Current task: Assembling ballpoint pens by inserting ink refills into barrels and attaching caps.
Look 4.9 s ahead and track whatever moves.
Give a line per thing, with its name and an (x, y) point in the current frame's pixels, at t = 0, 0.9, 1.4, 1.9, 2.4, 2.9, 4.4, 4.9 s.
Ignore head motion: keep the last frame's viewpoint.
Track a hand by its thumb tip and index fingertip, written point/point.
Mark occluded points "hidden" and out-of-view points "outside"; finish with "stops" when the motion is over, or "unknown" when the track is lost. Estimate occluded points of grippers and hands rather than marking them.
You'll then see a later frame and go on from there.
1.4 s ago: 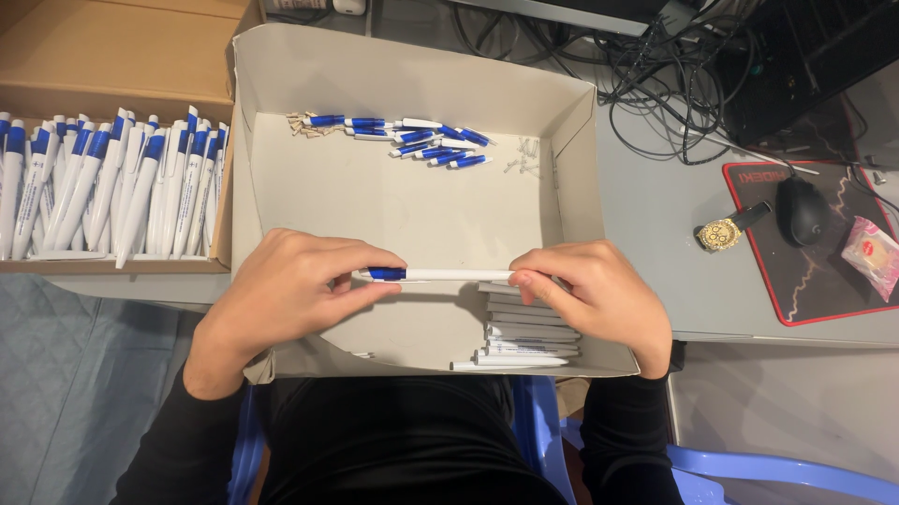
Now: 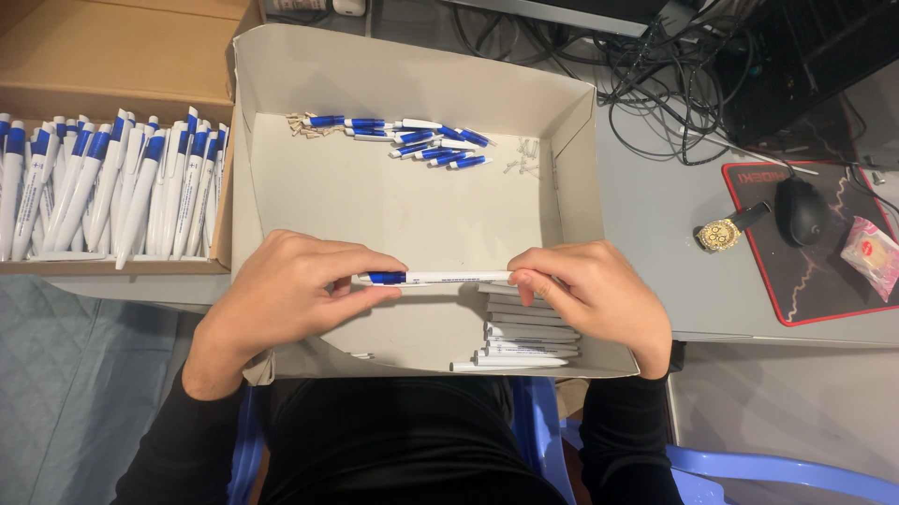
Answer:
right hand: (523, 273)/(520, 291) (521, 276)/(513, 282) (524, 275)/(529, 304) (517, 279)/(518, 290) (517, 281)/(528, 301) (520, 281)/(530, 307) (511, 289)/(509, 288) (515, 286)/(513, 292)

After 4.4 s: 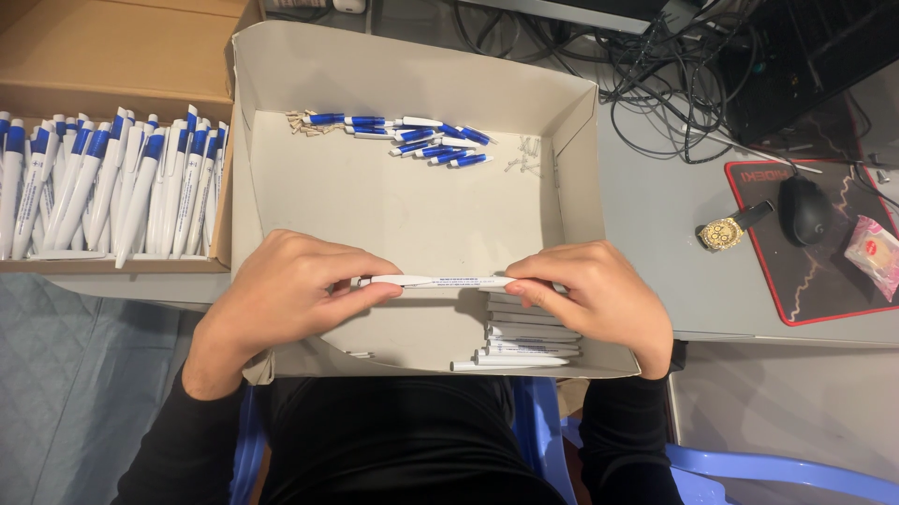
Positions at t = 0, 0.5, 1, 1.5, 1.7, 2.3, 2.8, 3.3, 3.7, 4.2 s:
right hand: (512, 288)/(510, 288) (516, 285)/(514, 291) (514, 283)/(517, 287) (515, 285)/(520, 298) (516, 285)/(534, 308) (516, 284)/(525, 304) (513, 285)/(520, 291) (512, 289)/(519, 297) (515, 287)/(536, 308) (520, 284)/(536, 316)

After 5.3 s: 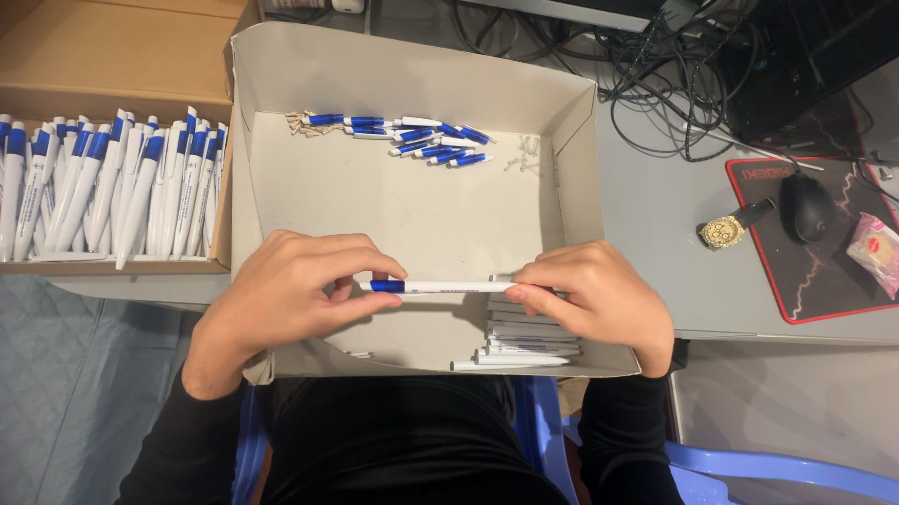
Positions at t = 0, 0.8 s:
right hand: (512, 290)/(533, 311) (515, 285)/(501, 287)

